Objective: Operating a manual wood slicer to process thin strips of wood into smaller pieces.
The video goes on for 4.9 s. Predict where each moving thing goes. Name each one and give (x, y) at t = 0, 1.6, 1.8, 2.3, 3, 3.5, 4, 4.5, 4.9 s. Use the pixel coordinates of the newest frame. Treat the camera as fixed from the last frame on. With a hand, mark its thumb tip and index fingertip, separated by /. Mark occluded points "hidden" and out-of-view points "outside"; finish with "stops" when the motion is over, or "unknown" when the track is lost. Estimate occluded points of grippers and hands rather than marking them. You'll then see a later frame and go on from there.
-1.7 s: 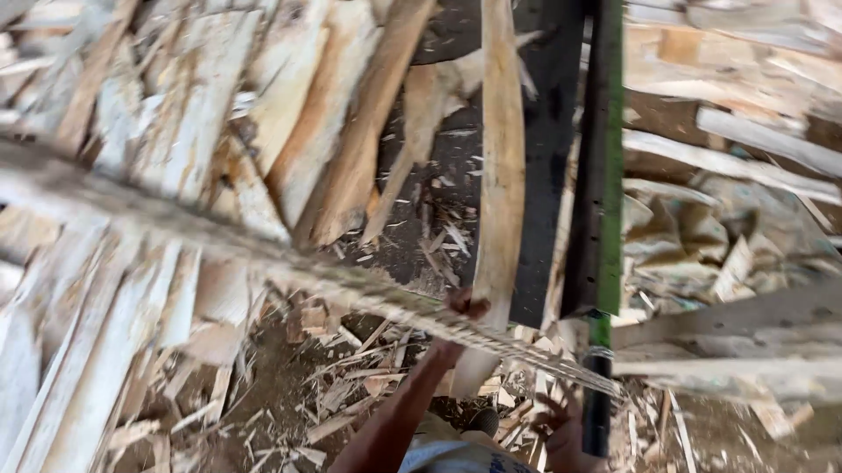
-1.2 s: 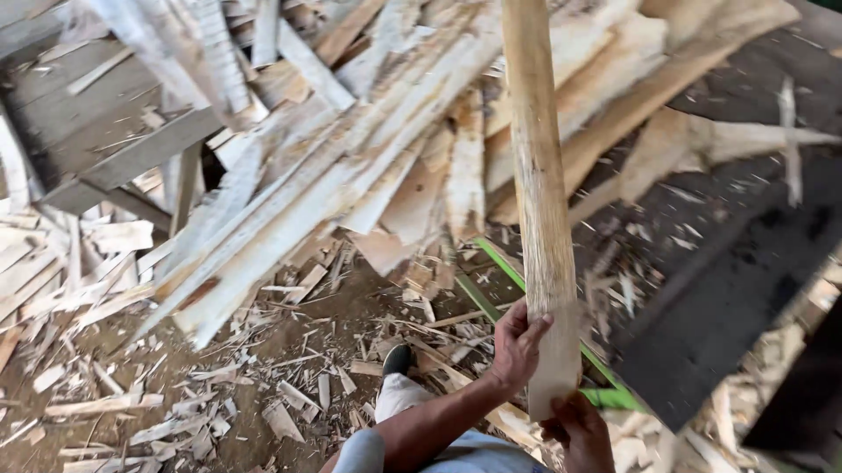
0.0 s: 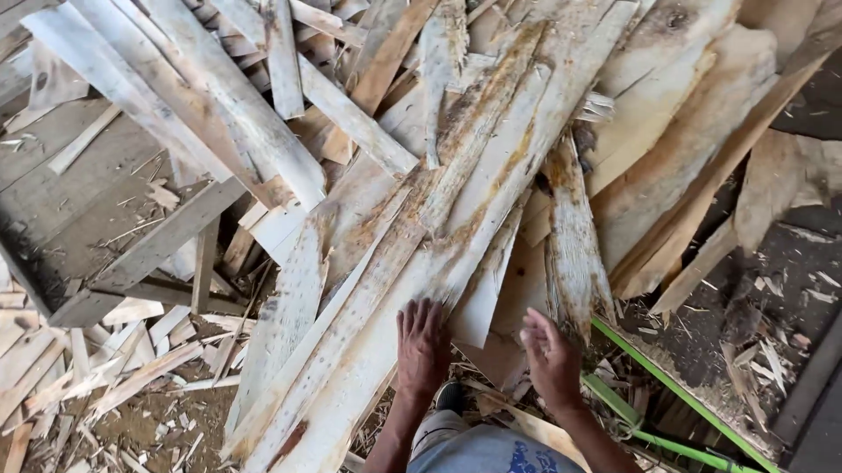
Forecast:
short rust-stained wood piece: (574, 243) hidden (819, 472) outside outside outside (734, 459) outside hidden
pale pointed wood slat with brown patch: (489, 276) (502, 215) (551, 226) (758, 343) (744, 327) (776, 365) outside (764, 262) (713, 298)
left hand: (446, 328)/(438, 302) (575, 244)/(591, 222) (624, 257)/(651, 240) outside (620, 296)/(623, 306) (672, 295)/(681, 296) (741, 313)/(764, 310) (702, 279)/(718, 284) (655, 353)/(644, 321)

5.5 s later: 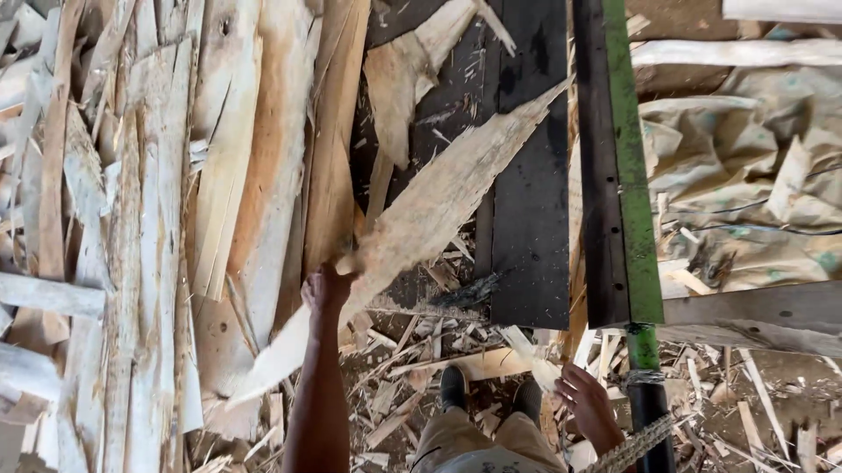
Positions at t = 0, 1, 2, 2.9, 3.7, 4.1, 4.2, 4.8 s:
pale pointed wood slat with brown patch: (408, 230) (418, 228) (488, 199) (548, 196) (545, 190) (529, 200) (526, 199) (535, 182)
green slicer blade lever with black handle: (616, 171) (623, 197) (626, 165) (631, 173) (591, 179) (609, 181) (608, 184) (641, 174)
left hand: (363, 272)/(337, 248) (368, 211)/(366, 198) (459, 215)/(460, 214) (540, 299)/(524, 279) (541, 291)/(531, 277) (512, 315)/(497, 293) (529, 311)/(496, 274) (482, 303)/(489, 284)
right hand: (571, 368)/(568, 362) (645, 420)/(680, 356) (638, 399)/(662, 354) (645, 414)/(676, 348) (596, 386)/(614, 359) (605, 394)/(624, 378) (608, 399)/(623, 382) (638, 424)/(650, 383)

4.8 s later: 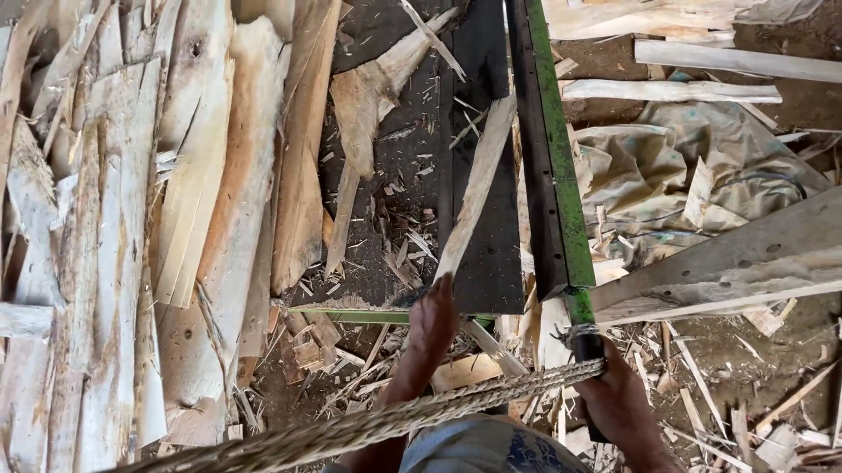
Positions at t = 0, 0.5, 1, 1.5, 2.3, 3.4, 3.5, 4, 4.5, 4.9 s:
pale pointed wood slat with brown patch: (479, 184) (438, 206) (497, 219) (500, 204) (483, 196) (458, 218) (457, 215) (371, 189) (378, 248) (380, 248)
green slicer blade lever with black handle: (549, 158) (551, 163) (549, 165) (540, 175) (525, 179) (549, 189) (550, 190) (549, 192) (541, 188) (536, 195)
left hand: (441, 295)/(446, 278) (424, 297)/(434, 298) (494, 281)/(478, 255) (492, 266)/(484, 239) (476, 270)/(468, 248) (458, 207)/(428, 206) (455, 201)/(430, 200) (397, 207)/(379, 207) (388, 258)/(363, 261) (394, 260)/(369, 264)
right hand: (575, 377)/(583, 343) (579, 380)/(586, 348) (570, 369)/(582, 342) (557, 370)/(575, 347) (541, 372)/(557, 355) (560, 371)/(583, 354) (558, 372)/(582, 357) (556, 377)/(581, 362) (561, 376)/(579, 357) (563, 380)/(572, 353)

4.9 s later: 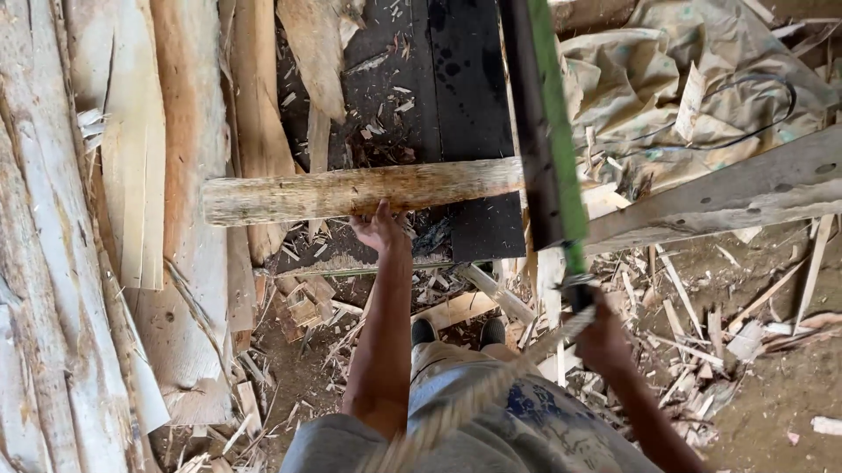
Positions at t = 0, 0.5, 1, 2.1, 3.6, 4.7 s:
pale pointed wood slat with brown patch: (366, 191) (351, 182) (374, 234) hidden hidden hidden
green slicer blade lever with black handle: (545, 118) (539, 104) (492, 32) stops
left hand: (383, 203)/(355, 209) (367, 204)/(339, 196) (374, 255)/(354, 245) (212, 335)/(174, 326) (180, 341)/(148, 329) (146, 383)/(96, 392)
right hand: (569, 314)/(577, 287) (571, 307)/(576, 297) (525, 294)/(519, 273) (322, 318)/(323, 304) (232, 276)/(258, 256) (174, 311)/(188, 273)

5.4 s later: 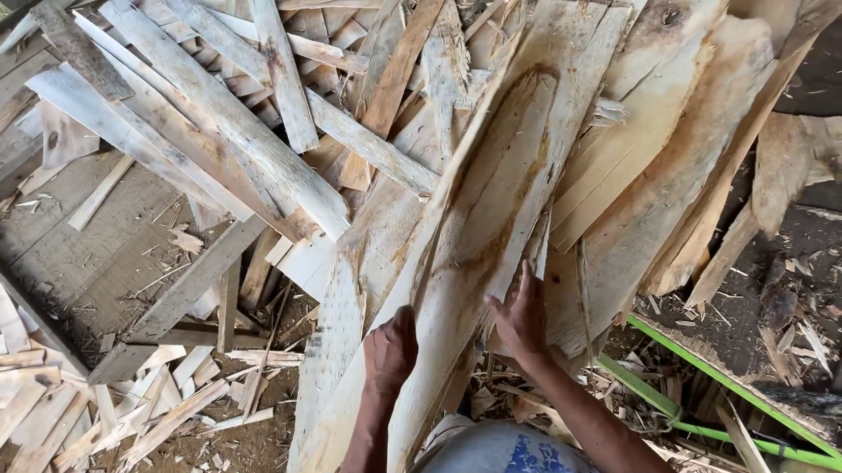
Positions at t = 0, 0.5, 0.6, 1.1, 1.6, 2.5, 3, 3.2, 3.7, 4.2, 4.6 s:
long narrow speckled wood strip: (428, 236) (474, 224) (492, 218) (528, 242) (702, 266) (753, 259) stops
wide pale veneer sheet with oval hole: (467, 263) (467, 263) (467, 263) (467, 263) (467, 263) (467, 263) (469, 245) (461, 251) (449, 249) (454, 240) (467, 200)
left hand: (408, 317)/(408, 320) (447, 337)/(449, 316) (471, 354)/(473, 322) (466, 384)/(462, 353) (629, 376)/(629, 341) (473, 325)/(470, 318) (461, 338)/(454, 308) (457, 350)/(453, 308) (445, 338)/(442, 312) (420, 324)/(415, 300) (399, 291)/(397, 271)
right hand: (484, 297)/(527, 261) (477, 294)/(502, 276) (475, 293)/(504, 277) (526, 283)/(538, 260) (795, 227)/(818, 215) (482, 287)/(508, 270) (485, 272)/(504, 258) (503, 277)/(507, 274) (488, 279)/(524, 261) (472, 286)/(491, 268) (524, 252)/(547, 243)

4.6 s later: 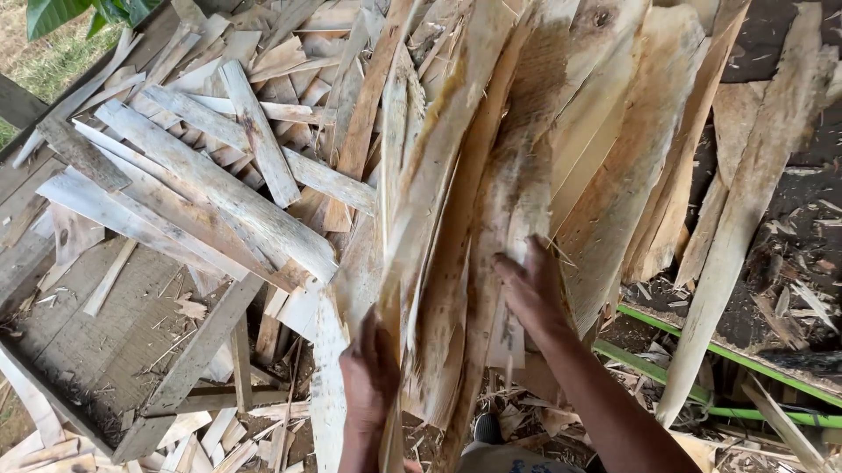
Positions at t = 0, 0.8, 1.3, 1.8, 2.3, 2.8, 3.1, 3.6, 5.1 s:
wide pale veneer sheet with oval hole: (408, 236) (517, 219) (536, 237) (581, 211) (753, 263) (740, 254) stops
grey tapered veneer slat: hidden hidden (493, 202) (493, 202) (493, 202) (493, 202) (493, 202) (493, 200) outside
left hand: (381, 326)/(377, 305) (496, 287)/(502, 262) (486, 318)/(446, 277) (492, 269)/(489, 262) (670, 285)/(665, 244) (483, 318)/(451, 287) (472, 305)/(440, 275) (450, 277)/(424, 265) (813, 460)/(806, 450)
right hand: (496, 259)/(518, 245) (589, 280)/(583, 260) (591, 292)/(602, 267) (678, 264)/(713, 232) (783, 343)/(756, 341) (746, 369)/(750, 363) (572, 330)/(569, 318) (488, 296)/(514, 277) outside

